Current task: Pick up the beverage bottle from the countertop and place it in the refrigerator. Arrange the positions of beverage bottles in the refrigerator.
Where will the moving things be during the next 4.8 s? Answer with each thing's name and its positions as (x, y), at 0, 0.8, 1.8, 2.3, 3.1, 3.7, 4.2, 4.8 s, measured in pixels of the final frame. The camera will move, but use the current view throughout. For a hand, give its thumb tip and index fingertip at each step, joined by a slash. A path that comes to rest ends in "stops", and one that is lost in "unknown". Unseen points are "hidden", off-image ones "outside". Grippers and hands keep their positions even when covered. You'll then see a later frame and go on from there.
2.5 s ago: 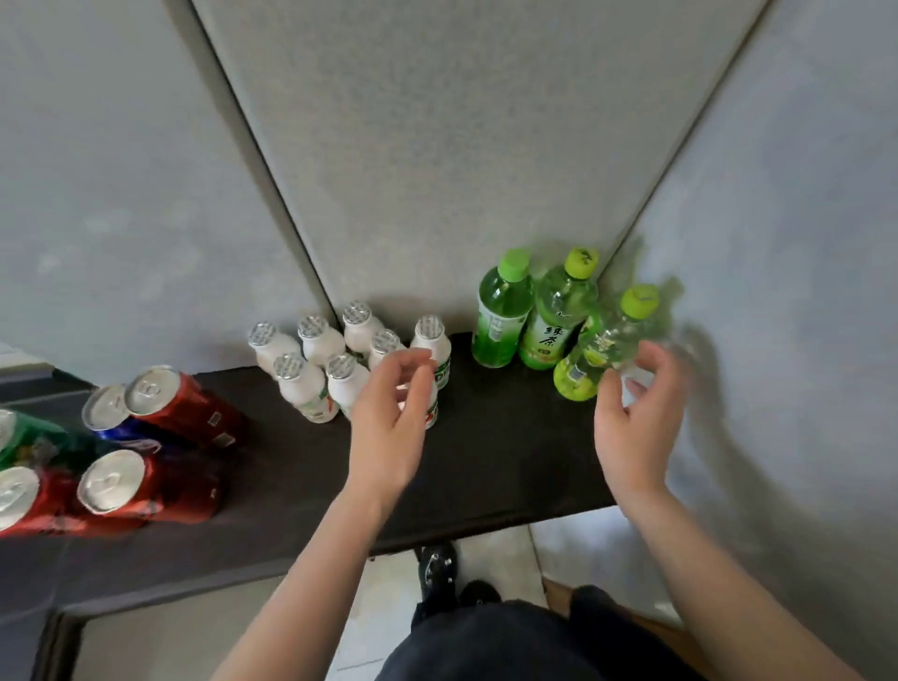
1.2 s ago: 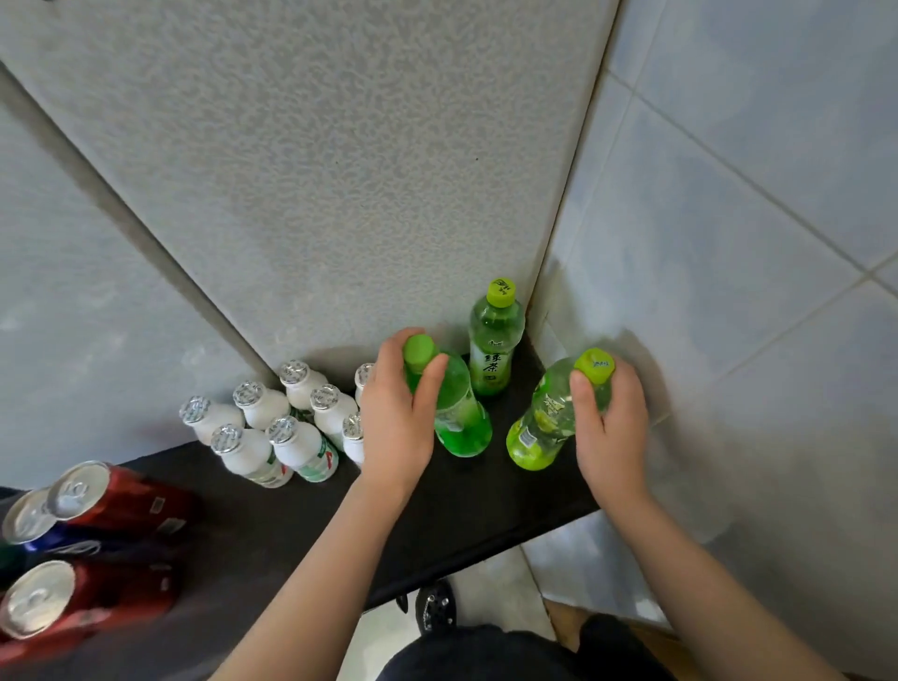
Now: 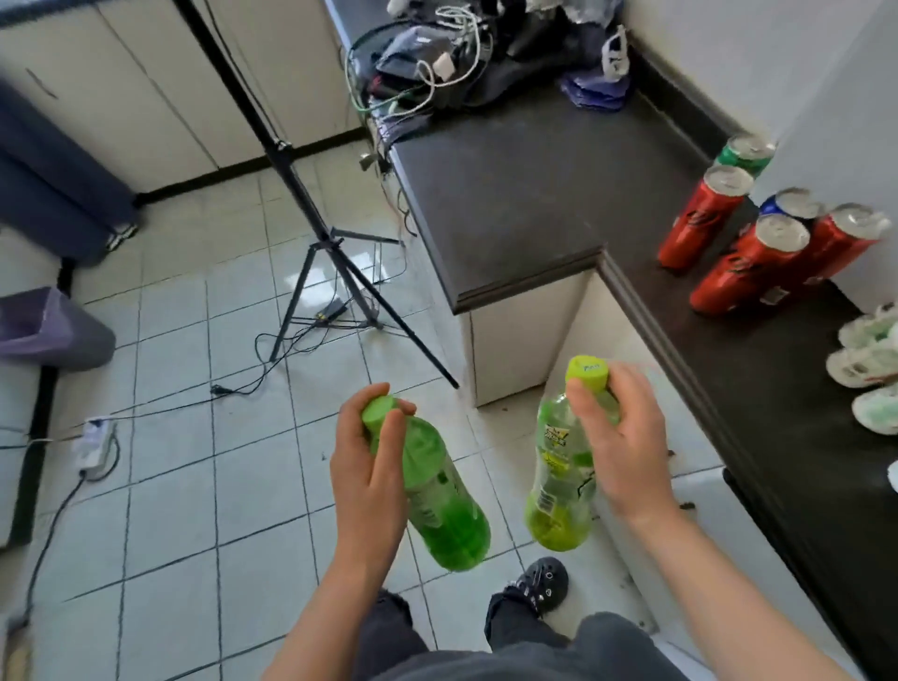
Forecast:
bright green bottle with white label: (432, 489) outside outside hidden hidden hidden hidden hidden
curvy iced tea bottle with yellow-green label: (567, 456) outside outside hidden hidden hidden hidden hidden
left hand: (396, 410)/(396, 387) outside outside unknown
right hand: (571, 382)/(572, 395) outside outside unknown

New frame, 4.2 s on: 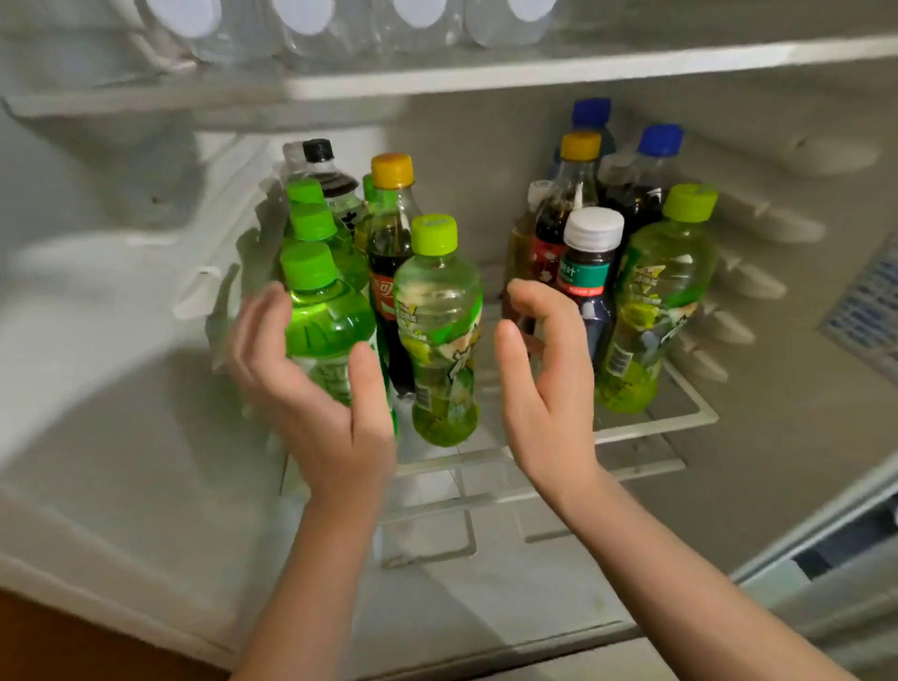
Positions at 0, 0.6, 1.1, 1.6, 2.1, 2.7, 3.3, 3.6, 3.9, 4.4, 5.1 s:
left hand: (359, 344)/(289, 295) outside outside unknown
right hand: (510, 320)/(512, 285) outside unknown

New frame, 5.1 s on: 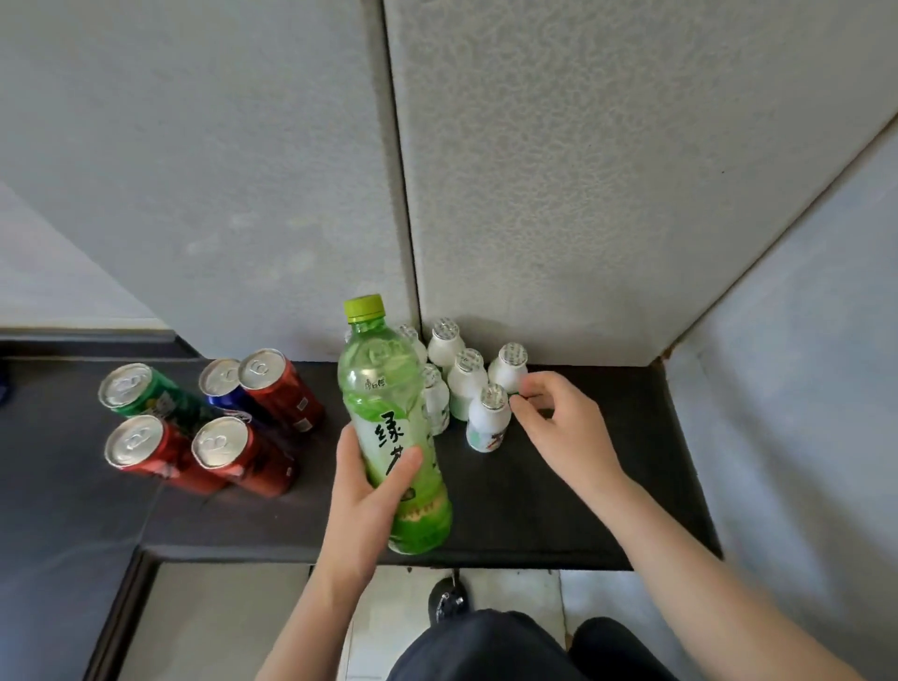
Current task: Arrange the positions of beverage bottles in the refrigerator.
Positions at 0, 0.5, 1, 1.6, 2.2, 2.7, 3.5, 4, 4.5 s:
green tea bottle with black calligraphy: (393, 425) (348, 501) outside outside hidden hidden hidden hidden hidden
small white foil-topped milk drink bottle: (488, 418) (487, 427) (434, 569) outside hidden hidden hidden hidden hidden
left hand: (418, 454)/(390, 415) (378, 528)/(342, 486) outside outside unknown
right hand: (510, 401)/(513, 382) (483, 418)/(496, 406) (429, 563)/(434, 532) outside unknown

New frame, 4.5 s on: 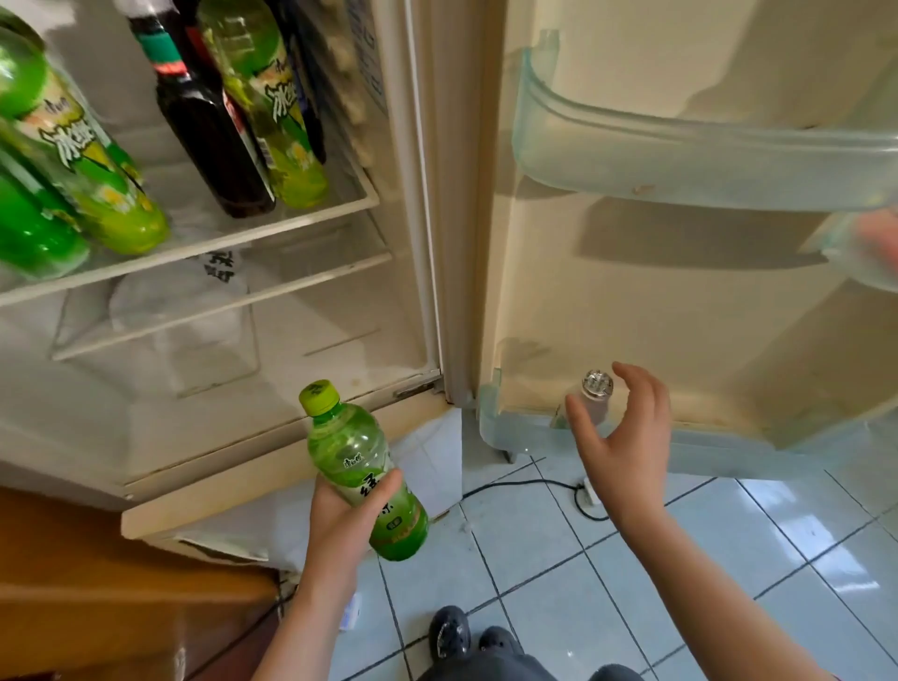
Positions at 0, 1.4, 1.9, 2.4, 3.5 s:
green tea bottle with black calligraphy: (362, 472) (79, 111) (128, 109) (105, 116) (107, 93)
left hand: (398, 475)/(376, 445) (149, 132)/(31, 55) (183, 131)/(42, 16) (149, 113)/outside (78, 38)/outside
right hand: (573, 397)/(609, 369) (199, 26)/outside outside (148, 26)/outside (155, 23)/outside

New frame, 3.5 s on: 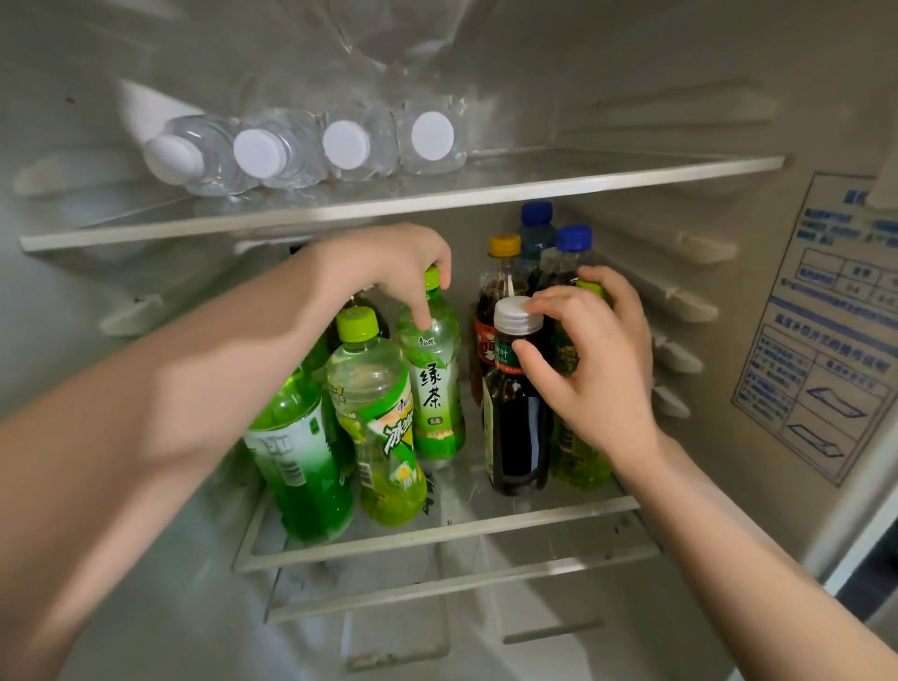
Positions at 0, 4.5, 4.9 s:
green tea bottle with black calligraphy: (431, 372) (461, 308) (468, 311)
left hand: (430, 333)/(444, 290) (484, 271)/(486, 236) (507, 298)/(510, 280)

